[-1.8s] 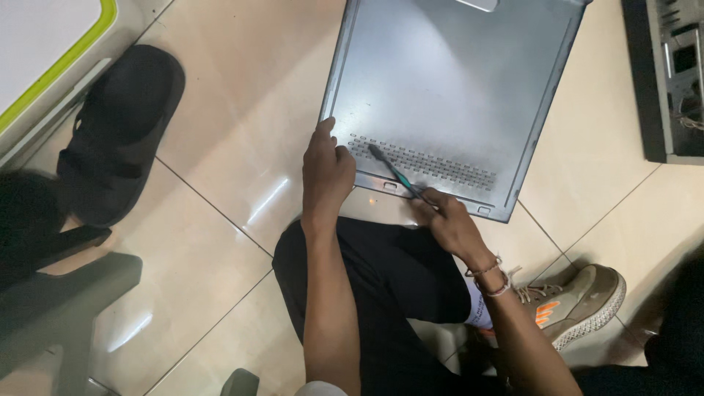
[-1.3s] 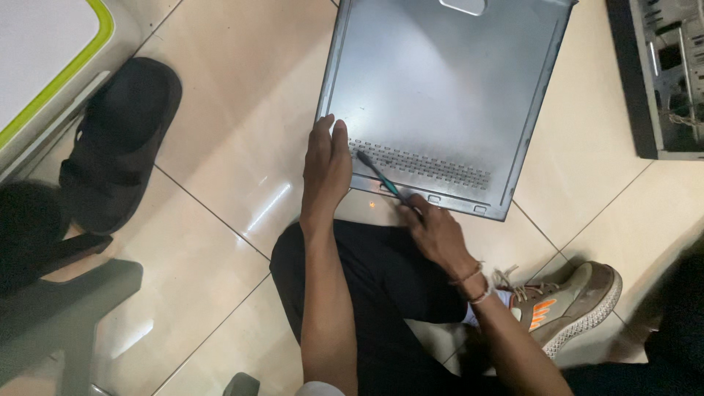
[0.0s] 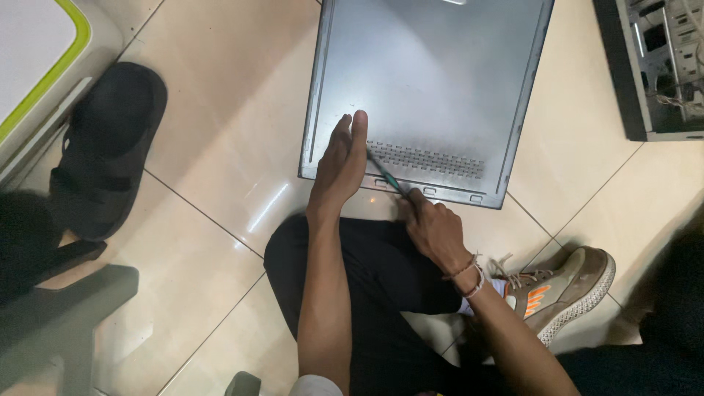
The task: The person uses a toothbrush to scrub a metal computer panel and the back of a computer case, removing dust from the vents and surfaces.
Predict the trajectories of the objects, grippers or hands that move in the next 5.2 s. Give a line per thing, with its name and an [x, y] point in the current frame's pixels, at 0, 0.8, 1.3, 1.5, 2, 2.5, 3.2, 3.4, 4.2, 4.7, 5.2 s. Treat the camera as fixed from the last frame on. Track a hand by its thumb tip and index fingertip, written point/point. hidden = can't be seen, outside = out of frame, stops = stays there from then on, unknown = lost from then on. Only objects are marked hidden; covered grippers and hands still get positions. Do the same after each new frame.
green and black toothbrush: [391, 179] [400, 188] [405, 182] [436, 193] [427, 208] [435, 200] [489, 217] [494, 217] [510, 215] [491, 214] [505, 204]
metal computer side panel: [424, 88] [419, 86] [424, 84] [425, 83] [427, 80] [428, 77] [420, 73] [422, 77] [395, 90] [395, 114] [393, 115]
left hand: [361, 111]/[348, 124] [374, 111]/[363, 118] [410, 123]/[401, 130] [413, 125]/[397, 132] [445, 132]/[427, 128] [459, 150]/[438, 141] [464, 187]/[454, 148] [462, 189]/[456, 146] [431, 211]/[450, 172] [420, 221]/[451, 153] [427, 189]/[452, 151]
right hand: [403, 210]/[410, 212] [410, 218]/[414, 223] [415, 209]/[418, 214] [442, 224]/[443, 232] [435, 235]/[437, 239] [438, 225]/[440, 227] [481, 252]/[483, 253] [491, 253]/[493, 253] [534, 247]/[530, 233] [519, 236]/[529, 239] [530, 225]/[529, 211]

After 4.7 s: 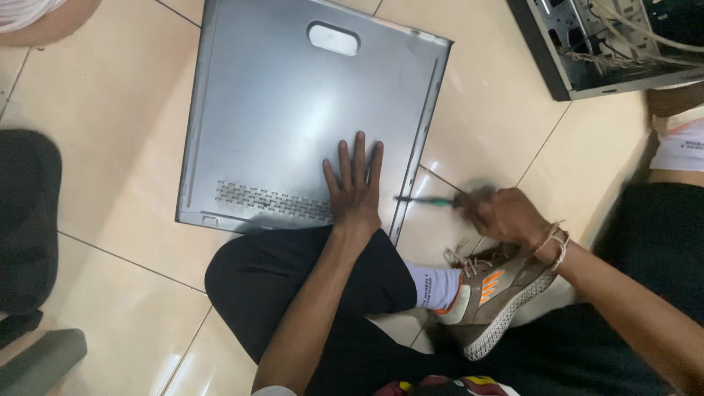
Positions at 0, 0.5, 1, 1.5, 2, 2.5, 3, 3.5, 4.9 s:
green and black toothbrush: [437, 201] [449, 188] [456, 168] [461, 144] [464, 112] [418, 53] [396, 80] [366, 74] [392, 128]
left hand: [363, 223]/[378, 150] [365, 188]/[382, 146] [378, 178]/[382, 138] [396, 155]/[385, 133] [401, 155]/[393, 84] [403, 155]/[360, 75] [366, 126]/[321, 65] [368, 126]/[304, 58] [372, 134]/[311, 55]
right hand: [465, 220]/[478, 220] [475, 206]/[474, 191] [480, 189]/[477, 181] [486, 169]/[482, 161] [483, 135]/[485, 137] [441, 77]/[446, 82] [410, 107]/[417, 108] [389, 101]/[398, 101] [411, 168]/[413, 153]

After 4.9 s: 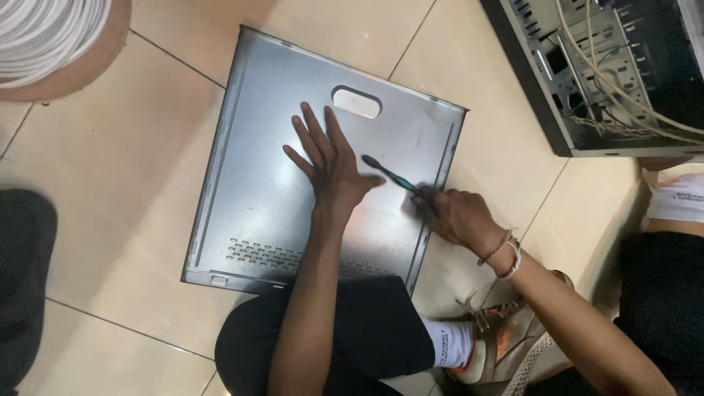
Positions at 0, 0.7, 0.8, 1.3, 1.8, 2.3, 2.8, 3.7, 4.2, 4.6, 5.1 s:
green and black toothbrush: [401, 181] [415, 216] [445, 183] [448, 231] [461, 227] [472, 155] [441, 265] [404, 219] [382, 223] [369, 195] [317, 257]
metal computer side panel: [324, 176] [322, 179] [322, 179] [321, 180] [322, 181] [320, 179] [323, 177] [320, 183] [316, 184] [319, 182] [310, 179]
left hand: [385, 191]/[327, 116] [394, 232]/[391, 138] [404, 242]/[408, 148] [412, 254]/[429, 166] [412, 258]/[427, 168] [413, 258]/[424, 166] [394, 194]/[403, 171] [312, 174]/[309, 178] [289, 168]/[283, 172] [261, 193]/[264, 176] [218, 194]/[207, 167]
right hand: [422, 223]/[422, 206] [439, 242]/[440, 234] [456, 224]/[466, 221] [461, 260]/[466, 253] [475, 256]/[478, 247] [482, 186]/[485, 187] [463, 308]/[473, 301] [425, 262]/[435, 253] [405, 252]/[419, 251] [397, 232]/[413, 232] [353, 283]/[358, 269]

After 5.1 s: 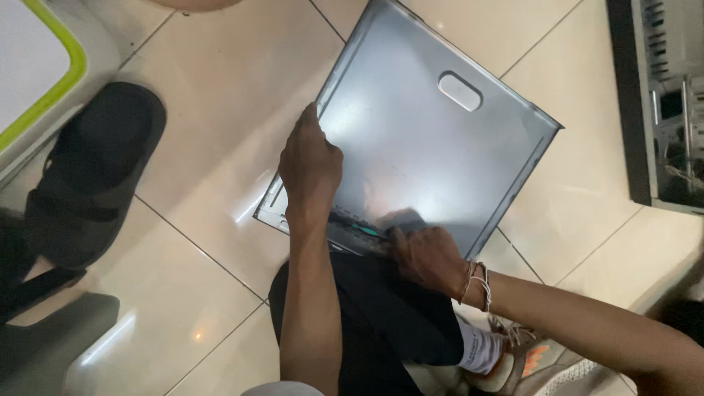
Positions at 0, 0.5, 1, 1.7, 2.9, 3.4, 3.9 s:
green and black toothbrush: [371, 232] [382, 123] [376, 110] [424, 31] [498, 263] [587, 237] [634, 282]
metal computer side panel: [407, 154] [402, 155] [404, 150] [410, 148] [415, 165] [487, 184] [516, 279]
left hand: [319, 144]/[314, 116] [327, 133]/[316, 108] [329, 131]/[305, 89] [401, 129]/[378, 78] [542, 135]/[562, 111] [660, 138]/[663, 138] outside
right hand: [400, 266]/[406, 254] [406, 161]/[415, 146] [408, 148]/[417, 142] [446, 75]/[456, 69] [514, 302]/[521, 301] [574, 271]/[550, 291] [588, 302]/[565, 294]

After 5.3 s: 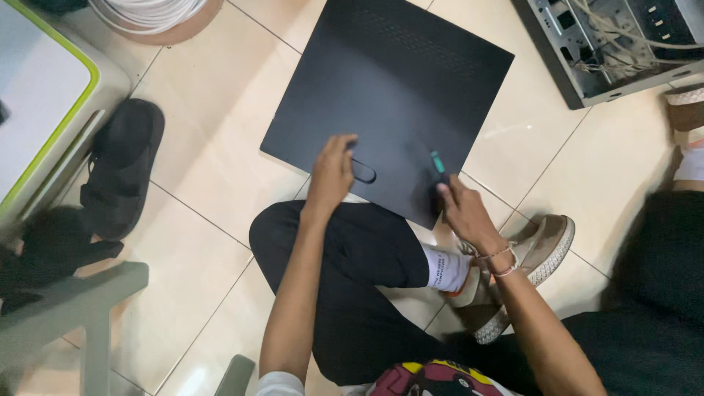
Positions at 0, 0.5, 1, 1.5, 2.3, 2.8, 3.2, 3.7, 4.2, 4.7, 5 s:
green and black toothbrush: [438, 164] [399, 206] [382, 198] [366, 185] [427, 165] [465, 145] [420, 165] [389, 173] [421, 250] [459, 237] [461, 260]
metal computer side panel: [387, 107] [384, 107] [383, 108] [382, 106] [384, 109] [399, 125] [424, 124] [421, 137] [411, 166] [399, 201] [401, 212]
left hand: [350, 158]/[358, 142] [329, 148]/[335, 138] [327, 141]/[336, 135] [326, 138]/[336, 134] [365, 177]/[334, 133] [317, 134]/[296, 133] [317, 130]/[342, 141] [336, 122]/[359, 131] [330, 164]/[334, 159] [331, 227]/[350, 224] [319, 228]/[342, 220]
right hand: [443, 191]/[444, 203] [412, 237]/[419, 239] [398, 226]/[401, 234] [382, 223]/[386, 230] [437, 191]/[449, 212] [464, 170]/[470, 192] [429, 182]/[443, 206] [402, 180]/[426, 208] [434, 264]/[455, 281] [478, 261]/[486, 288] [475, 302]/[488, 306]

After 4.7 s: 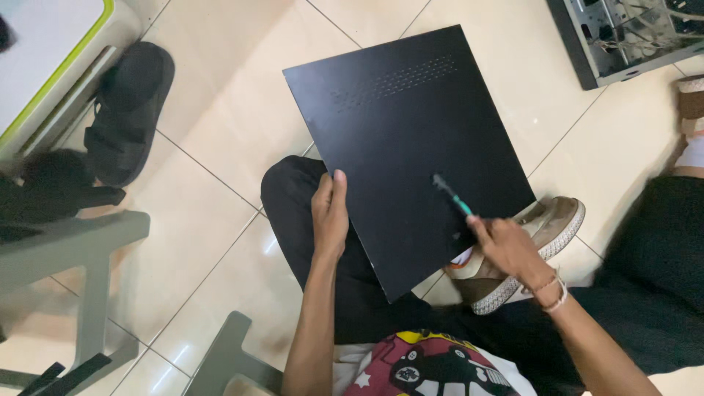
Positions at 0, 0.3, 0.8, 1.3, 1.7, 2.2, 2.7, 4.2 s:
green and black toothbrush: [462, 206] [462, 229] [410, 207] [365, 223] [374, 213] [416, 227] [477, 204] [563, 264]
metal computer side panel: [409, 156] [412, 165] [405, 173] [407, 218] [397, 229] [406, 232] [447, 248] [654, 299]
left hand: [340, 177]/[358, 178] [330, 174]/[351, 171] [285, 182]/[309, 164] [255, 200]/[281, 181] [271, 220]/[291, 256] [307, 262]/[320, 251] [313, 318]/[384, 242] outside/[576, 359]
right hand: [478, 229]/[484, 257] [472, 268]/[484, 275] [425, 227]/[438, 255] [384, 235]/[408, 249] [390, 228]/[420, 250] [431, 235]/[455, 261] [496, 224]/[493, 231] [574, 286]/[555, 257]

